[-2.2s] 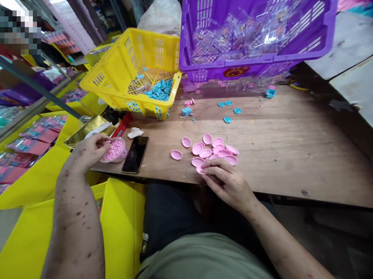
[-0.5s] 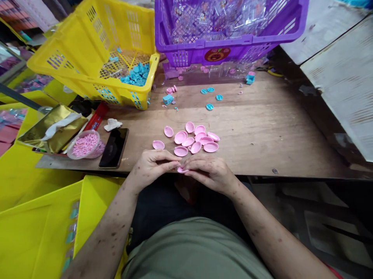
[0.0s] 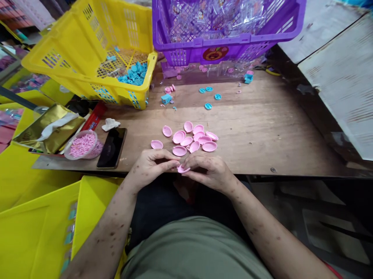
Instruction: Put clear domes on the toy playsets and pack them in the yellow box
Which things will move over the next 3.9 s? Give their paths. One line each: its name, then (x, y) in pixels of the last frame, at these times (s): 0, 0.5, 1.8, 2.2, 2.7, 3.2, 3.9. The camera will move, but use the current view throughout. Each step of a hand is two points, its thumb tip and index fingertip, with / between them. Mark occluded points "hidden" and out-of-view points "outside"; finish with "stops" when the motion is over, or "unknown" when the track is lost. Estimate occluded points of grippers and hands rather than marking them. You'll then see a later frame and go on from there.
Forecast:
pink oval toy tub: (184, 169) (186, 165) hidden (180, 161) stops
pink oval toy tub: (157, 144) (157, 144) (153, 143) (166, 174) (191, 206) (200, 213) (190, 209)
left hand: (184, 164)/(181, 163) (184, 161)/(183, 164) (76, 133)/(72, 134) (139, 162)/(140, 158) (175, 203)/(174, 205) (182, 203)/(200, 209) (178, 201)/(193, 207)
right hand: (182, 174)/(182, 172) (184, 168)/(182, 167) (158, 146)/(151, 147) (166, 179)/(163, 180) (186, 218)/(189, 218) (196, 224)/(196, 228) (186, 216)/(186, 217)

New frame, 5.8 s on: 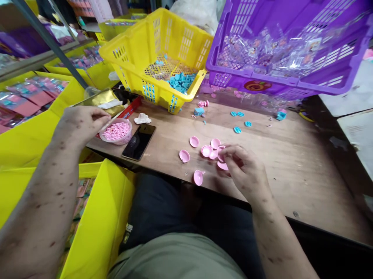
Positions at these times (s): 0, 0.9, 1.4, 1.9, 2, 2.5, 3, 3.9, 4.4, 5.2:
pink oval toy tub: (224, 150) (213, 186) (220, 209) (239, 218) (238, 221) (220, 232) (215, 247) (208, 246) (173, 150) (173, 150)
pink oval toy tub: hidden hidden hidden hidden hidden hidden hidden hidden (210, 153) (219, 176)
right hand: (221, 153)/(218, 154) (210, 189)/(209, 191) (214, 217)/(213, 216) (235, 223)/(236, 227) (235, 226)/(236, 230) (220, 240)/(217, 244) (213, 260)/(208, 264) (206, 266)/(206, 261) (210, 158)/(207, 154) (218, 180)/(217, 178)

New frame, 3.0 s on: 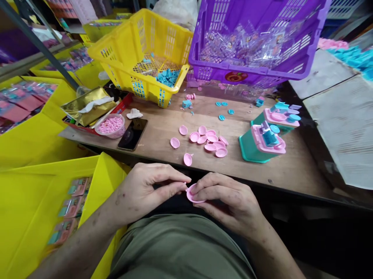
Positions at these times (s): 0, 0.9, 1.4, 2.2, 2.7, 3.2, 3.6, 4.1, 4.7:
pink oval toy tub: (195, 195) (191, 197) (165, 138) stops
pink oval toy tub: hidden hidden (198, 139) (202, 152) (205, 161) (217, 165) (204, 170) (188, 184) (187, 188)
left hand: (185, 184)/(193, 184) (185, 190)/(193, 196) (159, 137)/(161, 139) (120, 117)/(124, 119) (118, 118)/(122, 121) (115, 109)/(120, 109) (183, 165)/(186, 163) (172, 174)/(178, 176) (172, 181)/(186, 180)
right hand: (194, 203)/(188, 202) (189, 208)/(188, 204) (198, 142)/(195, 139) (201, 154)/(200, 153) (207, 169)/(202, 163) (214, 173)/(210, 167) (203, 177)/(199, 175) (188, 192)/(183, 188) (186, 200)/(179, 193)

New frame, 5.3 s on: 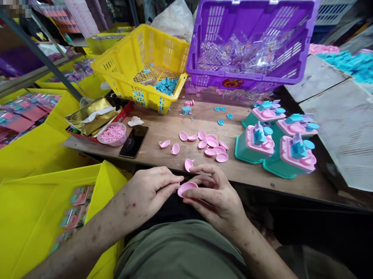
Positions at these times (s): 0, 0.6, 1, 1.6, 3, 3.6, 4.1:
pink oval toy tub: (187, 190) (188, 180) (169, 156) (170, 153) stops
pink oval toy tub: hidden hidden hidden (198, 134) (232, 179) (225, 201) (214, 196)
left hand: (178, 183)/(188, 185) (177, 176)/(185, 174) (163, 155)/(166, 156) (108, 131)/(111, 130) (165, 136)/(154, 132) (227, 191)/(216, 181) (213, 192)/(207, 184)
right hand: (186, 198)/(182, 196) (183, 190)/(179, 186) (193, 136)/(192, 130) (195, 137)/(198, 141) (225, 190)/(229, 184) (223, 219)/(216, 209) (211, 214)/(207, 207)

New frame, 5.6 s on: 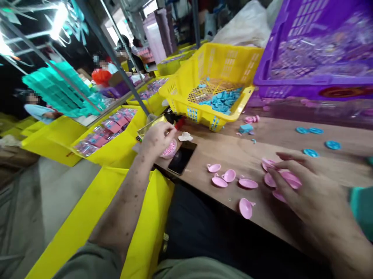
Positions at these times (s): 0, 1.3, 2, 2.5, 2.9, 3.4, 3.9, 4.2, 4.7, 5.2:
pink oval toy tub: hidden (285, 226) (303, 273) (295, 276) (284, 269) (232, 178) (234, 161) stops
pink oval toy tub: hidden hidden hidden hidden hidden hidden hidden (276, 182) (283, 185) (278, 202)
right hand: (269, 169)/(263, 166) (296, 242)/(291, 238) outside outside outside (270, 210)/(277, 183) (286, 205)/(278, 195) (273, 184)/(268, 179) (278, 187)/(276, 181) (271, 204)/(269, 199)

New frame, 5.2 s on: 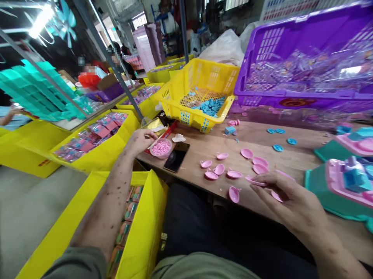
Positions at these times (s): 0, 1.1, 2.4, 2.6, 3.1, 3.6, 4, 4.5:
pink oval toy tub: (256, 182) (266, 212) (289, 256) (303, 271) outside outside (263, 260) (278, 258)
tiny pink toy faucet: hidden (255, 202) (268, 226) (279, 239) (289, 261) (273, 258) (249, 245) (264, 241)
left hand: (156, 140)/(156, 139) (266, 203)/(256, 196) (278, 230)/(274, 226) (284, 238)/(291, 239) (292, 254)/(307, 264) (273, 253)/(275, 250) (253, 241)/(254, 238) (273, 241)/(271, 237)
right hand: (252, 184)/(250, 181) (266, 221)/(267, 221) (287, 268)/(290, 268) outside outside outside (265, 272)/(265, 277) (281, 272)/(280, 275)

